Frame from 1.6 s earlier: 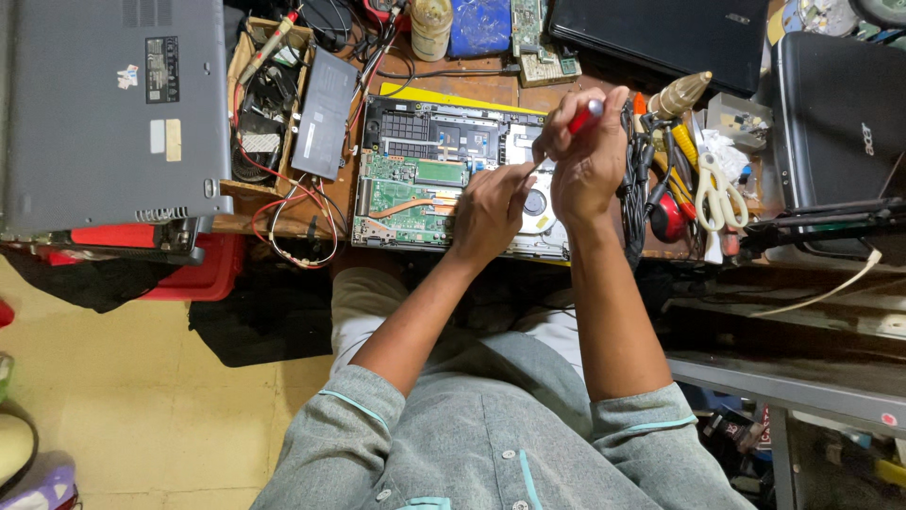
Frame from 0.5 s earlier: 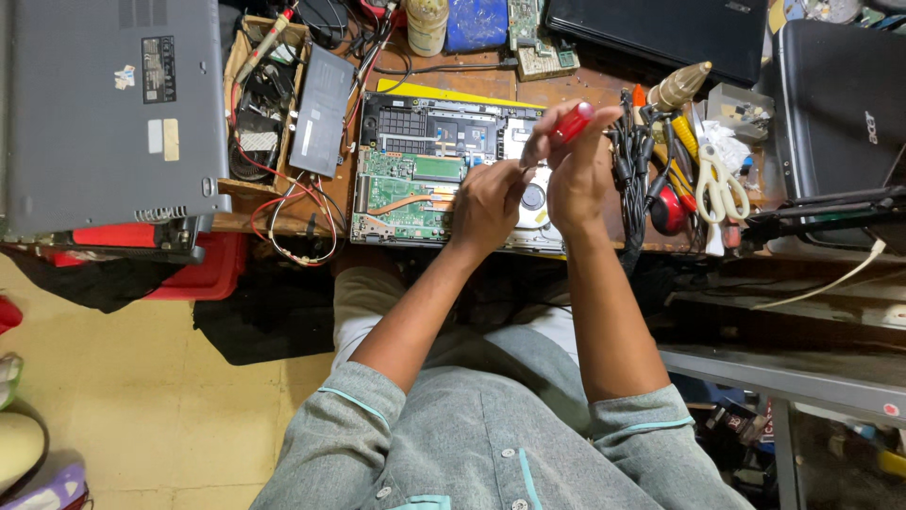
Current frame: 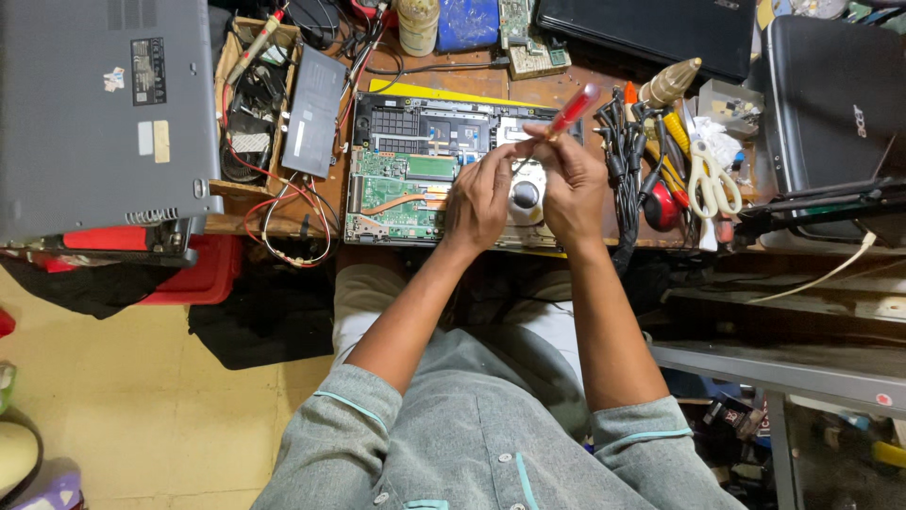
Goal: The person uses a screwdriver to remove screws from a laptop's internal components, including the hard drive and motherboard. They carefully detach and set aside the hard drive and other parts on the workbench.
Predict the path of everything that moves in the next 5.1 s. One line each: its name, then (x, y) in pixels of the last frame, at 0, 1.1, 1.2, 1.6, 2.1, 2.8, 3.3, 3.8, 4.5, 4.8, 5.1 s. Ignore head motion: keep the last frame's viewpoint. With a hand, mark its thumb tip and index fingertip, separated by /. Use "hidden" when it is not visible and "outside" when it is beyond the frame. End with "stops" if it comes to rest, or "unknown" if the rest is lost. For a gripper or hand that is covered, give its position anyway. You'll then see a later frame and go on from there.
red-handled screwdriver: (549, 135) (544, 135) (547, 135) (552, 144) (590, 143) (575, 161) (606, 153) (628, 175) (618, 186) (600, 189) (580, 193)
left hand: (508, 165)/(519, 148) (502, 165)/(514, 163) (502, 164)/(515, 161) (494, 165)/(507, 152) (498, 188)/(499, 174) (504, 182)/(497, 181) (510, 189)/(499, 176) (503, 200)/(510, 185) (498, 199)/(510, 187) (511, 208)/(530, 193) (558, 214)/(566, 209)
right hand: (528, 146)/(522, 129) (524, 152)/(518, 150) (524, 152)/(517, 145) (521, 157)/(528, 143) (565, 149)/(555, 135) (554, 163)/(556, 159) (583, 154)/(597, 144) (597, 178)/(605, 174) (590, 192)/(595, 187) (579, 192)/(585, 191) (562, 195)/(572, 178)

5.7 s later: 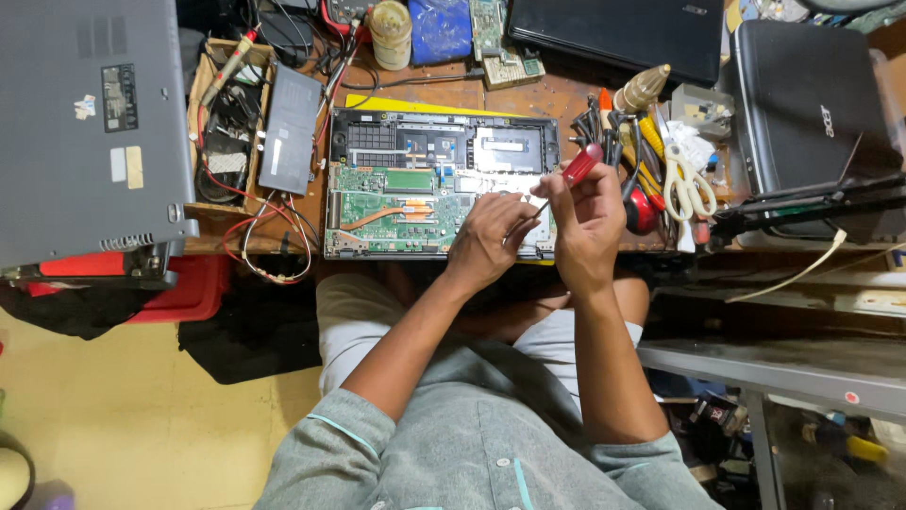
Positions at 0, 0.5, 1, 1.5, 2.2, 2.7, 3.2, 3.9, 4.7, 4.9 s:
red-handled screwdriver: (555, 193) (566, 195) (559, 200) (567, 199) (562, 202) (557, 198) (551, 193) (563, 189) (571, 191) (603, 180)
left hand: (540, 224)/(539, 219) (542, 226)/(542, 217) (540, 226)/(537, 218) (548, 223)/(548, 219) (542, 225)/(545, 221) (539, 224)/(541, 220) (541, 221)/(541, 217) (499, 220)/(512, 207) (511, 228)/(516, 219) (520, 234)/(520, 228)
right hand: (552, 181)/(562, 170) (605, 166)/(593, 151) (594, 174)/(583, 202) (637, 165)/(566, 168) (639, 177)/(570, 178) (620, 175)/(585, 156) (616, 190)/(557, 175) (536, 198)/(536, 192) (551, 202)/(541, 200) (583, 188)/(574, 183)

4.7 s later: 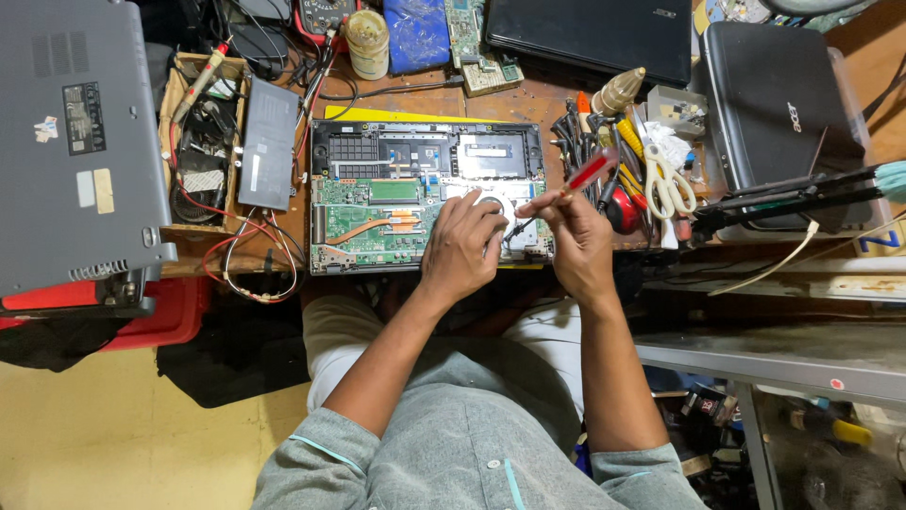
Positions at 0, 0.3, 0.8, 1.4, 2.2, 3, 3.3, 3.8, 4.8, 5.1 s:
red-handled screwdriver: (558, 195) (590, 184) (588, 166) (533, 188) (543, 184) (545, 181) (544, 181) (545, 181) (574, 188) (596, 216)
silver laptop cooling fan: (494, 211) (494, 211) (494, 211) (494, 211) (495, 220) (496, 215) (495, 214) (495, 214) (527, 198) (548, 202)
left hand: (499, 234)/(504, 225) (508, 239)/(508, 234) (491, 216)/(498, 200) (496, 243)/(463, 199) (470, 200)/(463, 198) (454, 178)/(451, 186) (457, 175)/(450, 184) (448, 176)/(448, 177) (462, 186)/(458, 172) (438, 200)/(438, 191)
right hand: (539, 207)/(529, 206) (570, 193)/(561, 188) (565, 184)/(559, 173) (517, 203)/(518, 198) (525, 197)/(527, 196) (524, 197)/(526, 196) (523, 198)/(525, 196) (523, 199)/(525, 198) (554, 194)/(550, 188) (583, 209)/(581, 206)

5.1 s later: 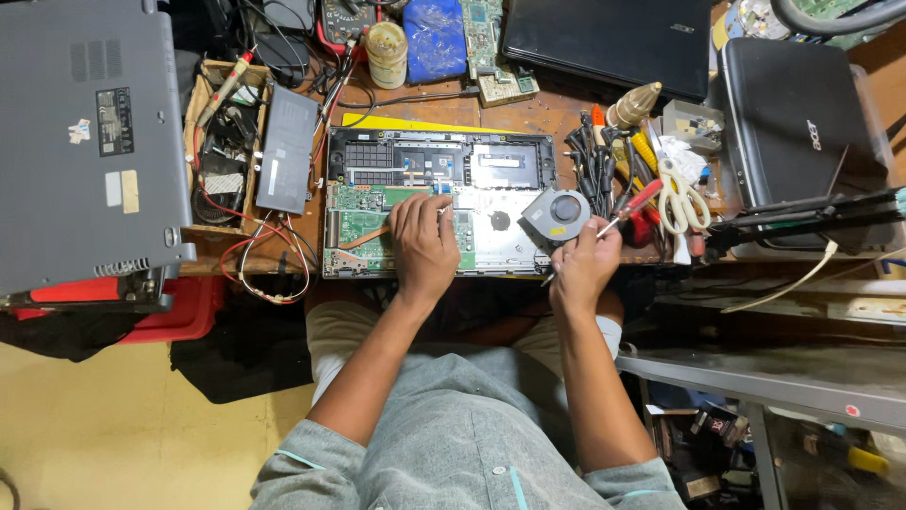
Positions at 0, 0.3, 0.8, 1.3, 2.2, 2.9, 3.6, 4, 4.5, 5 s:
red-handled screwdriver: (606, 229) (620, 231) (524, 198) (510, 193) (512, 190) (527, 182) (544, 174) (475, 168) (359, 165) (341, 166)
left hand: (448, 210)/(449, 201) (455, 215)/(456, 208) (418, 206)/(423, 197) (332, 196)/(336, 189) (324, 200)/(331, 192) (320, 202)/(326, 192) (304, 207)/(310, 195) (318, 212)/(329, 198) (322, 218)/(333, 201) (319, 213)/(324, 196)
right hand: (592, 222)/(591, 219) (597, 227)/(604, 224) (524, 230)/(525, 204) (511, 239)/(505, 210) (516, 232)/(512, 206) (527, 213)/(520, 195) (533, 196)/(536, 176) (445, 192)/(449, 176) (349, 182)/(349, 175) (338, 179)/(335, 174)

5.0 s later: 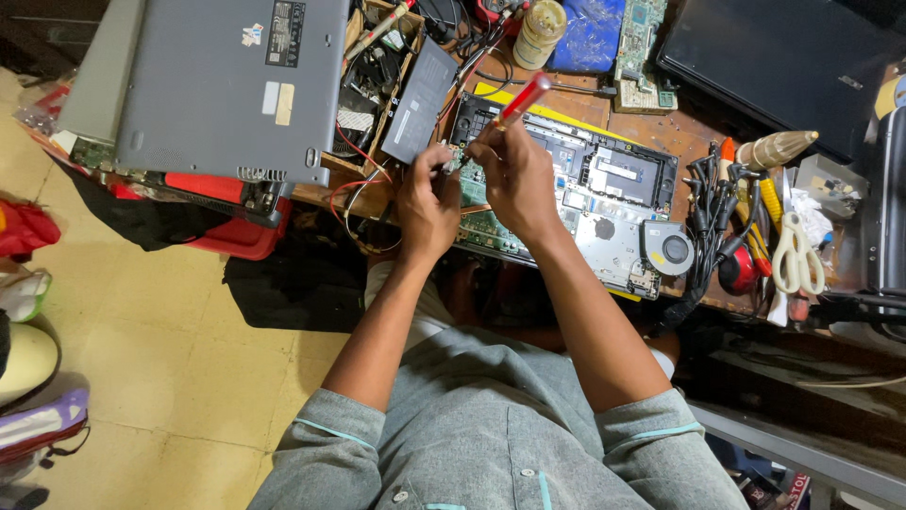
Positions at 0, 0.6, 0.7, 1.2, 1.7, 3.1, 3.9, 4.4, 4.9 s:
red-handled screwdriver: (490, 132) (472, 131) (466, 132) (467, 126) (466, 109) (467, 109) (517, 120) (537, 123) (531, 135)
left hand: (443, 172)/(455, 157) (463, 163)/(462, 147) (462, 162)/(459, 148) (454, 165)/(462, 151) (444, 163)/(457, 156) (440, 163)/(446, 157) (445, 164)/(448, 154) (445, 163)/(445, 166) (454, 165)/(449, 166)
right hand: (482, 144)/(482, 138) (482, 78)/(484, 108) (479, 70)/(480, 123) (499, 66)/(476, 87) (488, 50)/(477, 59) (448, 143)/(444, 131) (499, 139)/(483, 128) (518, 135)/(509, 123) (507, 144)/(503, 134)

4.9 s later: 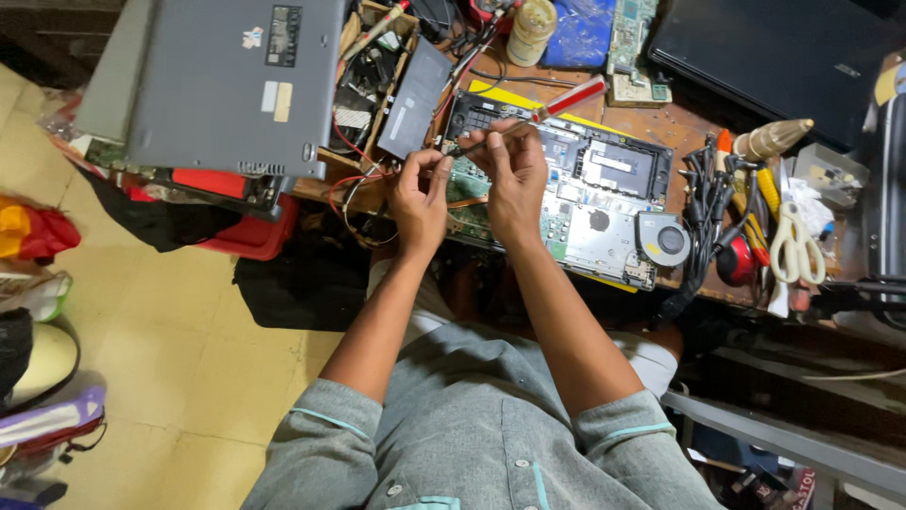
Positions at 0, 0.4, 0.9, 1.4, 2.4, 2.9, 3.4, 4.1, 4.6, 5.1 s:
red-handled screwdriver: (521, 125) (522, 150) (495, 179) (469, 185) (471, 187) (469, 186) (468, 185) (474, 183) (495, 159) (462, 173)
left hand: (448, 158)/(443, 159) (427, 168)/(439, 168) (441, 226)/(448, 211) (462, 223)/(448, 222) (460, 227)/(453, 223) (465, 225)/(452, 224) (464, 227)/(451, 225) (462, 224)/(451, 220) (439, 201)/(447, 197) (435, 211)/(440, 203)
right hand: (497, 134)/(493, 125) (494, 166)/(499, 150) (477, 194)/(476, 192) (448, 206)/(452, 196) (517, 133)/(456, 158) (446, 201)/(441, 197) (458, 194)/(452, 192) (462, 200)/(454, 194) (472, 180)/(467, 174) (449, 187)/(447, 188)

